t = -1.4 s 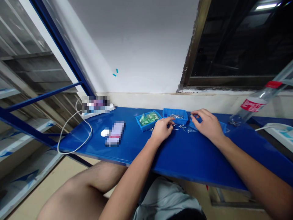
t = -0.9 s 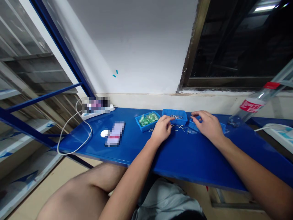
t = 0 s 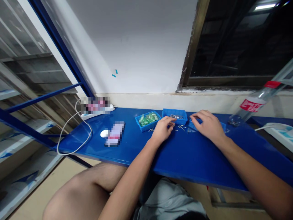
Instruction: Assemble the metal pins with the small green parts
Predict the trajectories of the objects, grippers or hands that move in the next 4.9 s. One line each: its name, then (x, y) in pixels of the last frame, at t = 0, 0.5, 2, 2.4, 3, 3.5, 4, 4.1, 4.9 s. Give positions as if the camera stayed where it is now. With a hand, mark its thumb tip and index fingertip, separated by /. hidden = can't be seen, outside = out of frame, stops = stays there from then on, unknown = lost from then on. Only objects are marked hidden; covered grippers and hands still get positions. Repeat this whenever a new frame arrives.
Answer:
small silver metal pin: (201, 119) (207, 124) stops
left hand: (172, 126)/(178, 121) (175, 128)/(180, 119) (175, 119)/(175, 127) (180, 123)/(181, 127) (179, 128)/(180, 128) (177, 125)/(178, 122) (183, 128)/(180, 124) (183, 128)/(179, 122) (178, 131)/(176, 122)
right hand: (192, 118)/(190, 118) (179, 128)/(178, 125) (180, 124)/(181, 123) (180, 125)/(178, 125) (180, 125)/(179, 129) (178, 127)/(178, 129) (180, 128)/(177, 128) (181, 128)/(177, 128) (180, 129)/(175, 127)

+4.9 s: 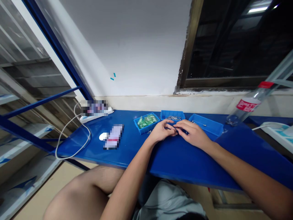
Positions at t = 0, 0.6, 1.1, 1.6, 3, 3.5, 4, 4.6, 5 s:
small silver metal pin: (175, 127) (176, 125) (179, 119) (173, 128) (176, 126) (176, 125) (175, 125) (178, 124) (178, 126)
left hand: (176, 133)/(174, 124) (174, 127)/(169, 112) (172, 133)/(176, 130) (170, 131)/(171, 129) (174, 128)/(177, 124) (176, 126)/(175, 118) (176, 124)/(171, 125) (179, 127)/(180, 125) (179, 128)/(183, 125)
right hand: (178, 130)/(173, 129) (176, 126)/(176, 128) (177, 121)/(177, 125) (175, 131)/(173, 129) (177, 130)/(176, 128) (176, 128)/(174, 131) (175, 129)/(173, 130) (177, 127)/(176, 129) (178, 127)/(178, 126)

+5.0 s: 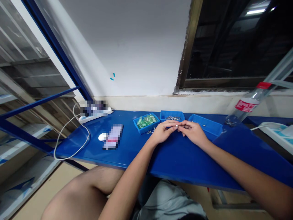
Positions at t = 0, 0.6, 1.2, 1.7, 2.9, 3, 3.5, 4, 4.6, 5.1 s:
left hand: (178, 128)/(182, 125) (169, 130)/(174, 126) (172, 131)/(176, 129) (173, 128)/(174, 122) (173, 129)/(176, 122) (174, 127)/(176, 122) (174, 128)/(176, 126) (175, 126)/(175, 126) (173, 129)/(175, 126) (178, 127)/(177, 128)
right hand: (178, 127)/(178, 127) (180, 121)/(177, 123) (177, 125)/(176, 128) (176, 128)/(175, 126) stops

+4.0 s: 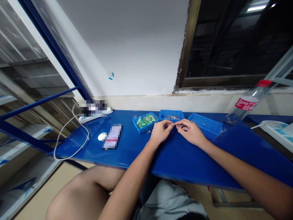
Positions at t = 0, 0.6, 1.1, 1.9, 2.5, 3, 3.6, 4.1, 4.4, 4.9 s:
small silver metal pin: (175, 124) (174, 125) (176, 125) (176, 123) (177, 123) (176, 122) (186, 119) hidden hidden hidden
small silver metal pin: hidden hidden hidden hidden hidden hidden hidden (180, 127) (178, 123) (173, 124)
left hand: (174, 125)/(175, 125) (172, 128)/(175, 126) (177, 126)/(176, 127) (174, 127)/(172, 120) (176, 126)/(172, 120) (174, 126)/(175, 123) (167, 127)/(172, 124) (171, 129)/(174, 127) (173, 127)/(175, 122) (174, 124)/(173, 122)
right hand: (176, 127)/(174, 126) (175, 127)/(176, 126) (176, 127)/(175, 126) (177, 126)/(179, 122) (178, 125)/(180, 121) (179, 125)/(176, 123) (187, 121)/(186, 119) (185, 129)/(182, 129) (181, 127)/(176, 124) (177, 128)/(175, 128)

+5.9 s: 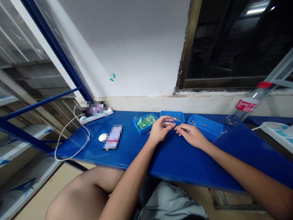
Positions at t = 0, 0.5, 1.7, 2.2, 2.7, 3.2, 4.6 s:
small silver metal pin: (175, 127) (174, 127) (174, 130) (177, 126) (177, 127) (178, 125) (182, 120)
left hand: (174, 126)/(172, 119) (175, 123)/(175, 122) (172, 132)/(176, 128) (178, 127)/(179, 125) (177, 126)/(171, 127) (179, 129)/(179, 126) (173, 133)/(177, 130)
right hand: (177, 129)/(175, 132) (176, 129)/(174, 131) (174, 133)/(174, 135) (177, 128)/(176, 130) (175, 131)/(173, 130) (177, 128)/(177, 129) (184, 119)/(181, 121)

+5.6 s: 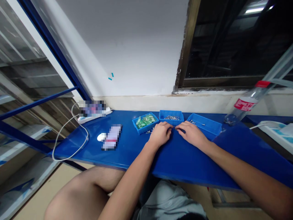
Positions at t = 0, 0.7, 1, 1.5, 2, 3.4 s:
small silver metal pin: (175, 128) (177, 122) (175, 125) stops
left hand: (171, 130)/(174, 128) (174, 131)/(176, 129) (175, 130)/(177, 125) (174, 126)/(175, 121) (174, 128)/(176, 126) (172, 128)/(175, 125)
right hand: (178, 130)/(174, 130) (177, 125)/(176, 123) (175, 127)/(175, 126) (177, 127)/(173, 122) (176, 127)/(175, 127) (175, 129)/(174, 125)

